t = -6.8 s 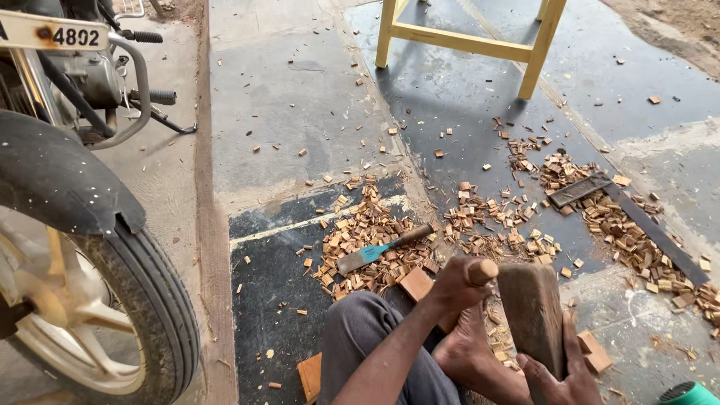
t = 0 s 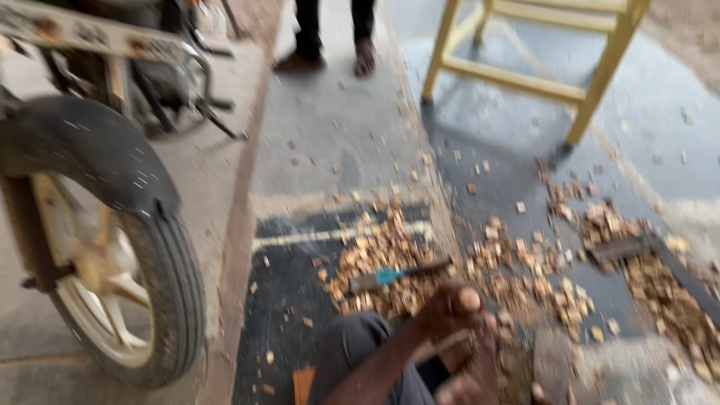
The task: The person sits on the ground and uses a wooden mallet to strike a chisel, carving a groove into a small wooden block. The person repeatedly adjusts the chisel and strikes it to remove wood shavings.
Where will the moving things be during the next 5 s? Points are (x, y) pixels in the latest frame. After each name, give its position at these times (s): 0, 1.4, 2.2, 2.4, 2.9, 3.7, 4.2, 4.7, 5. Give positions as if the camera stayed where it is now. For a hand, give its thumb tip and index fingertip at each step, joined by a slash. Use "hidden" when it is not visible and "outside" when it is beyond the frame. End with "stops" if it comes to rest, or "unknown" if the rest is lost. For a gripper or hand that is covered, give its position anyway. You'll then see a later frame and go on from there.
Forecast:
wooden mallet: hidden (636, 403) (621, 395) (682, 398) outside outside (507, 356) outside outside
chisel with round wooden handle: (464, 301) (462, 317) (492, 345) (487, 340) (461, 326) (476, 339) (450, 303) (423, 265) (417, 294)
left hand: (487, 325)/(484, 314) (485, 341)/(478, 331) (507, 364)/(508, 350) (502, 360)/(501, 346) (487, 343)/(482, 328) (483, 361)/(479, 350) (495, 348)/(501, 335) (444, 274)/(436, 261) (447, 293)/(434, 280)

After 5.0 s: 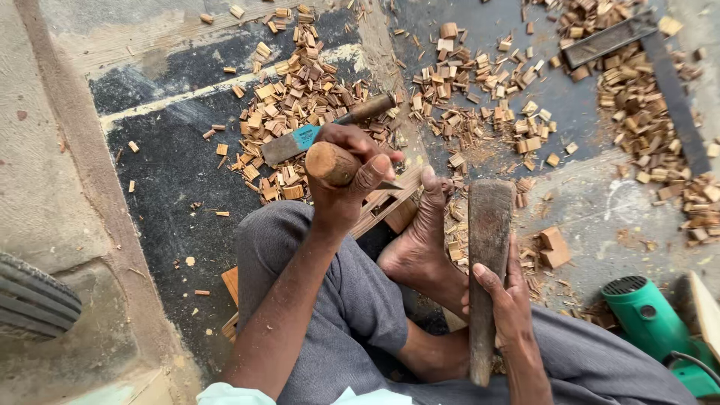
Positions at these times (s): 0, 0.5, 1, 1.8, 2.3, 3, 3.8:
wooden mallet: (487, 264) (485, 261) (486, 264) (481, 269) (489, 170) (513, 244) (494, 254)
chisel with round wooden handle: (347, 171) (353, 206) (361, 220) (356, 205) (353, 221) (348, 245) (340, 223)
left hand: (389, 164)/(370, 145) (388, 192)/(373, 194) (397, 209)/(384, 213) (387, 190)/(373, 196) (440, 150)/(428, 151) (386, 217)/(371, 222) (372, 210)/(358, 213)
right hand: (477, 271)/(512, 237) (476, 272)/(512, 241) (477, 274)/(514, 246) (478, 278)/(513, 245) (505, 234)/(550, 106) (508, 264)/(547, 213) (482, 261)/(521, 224)

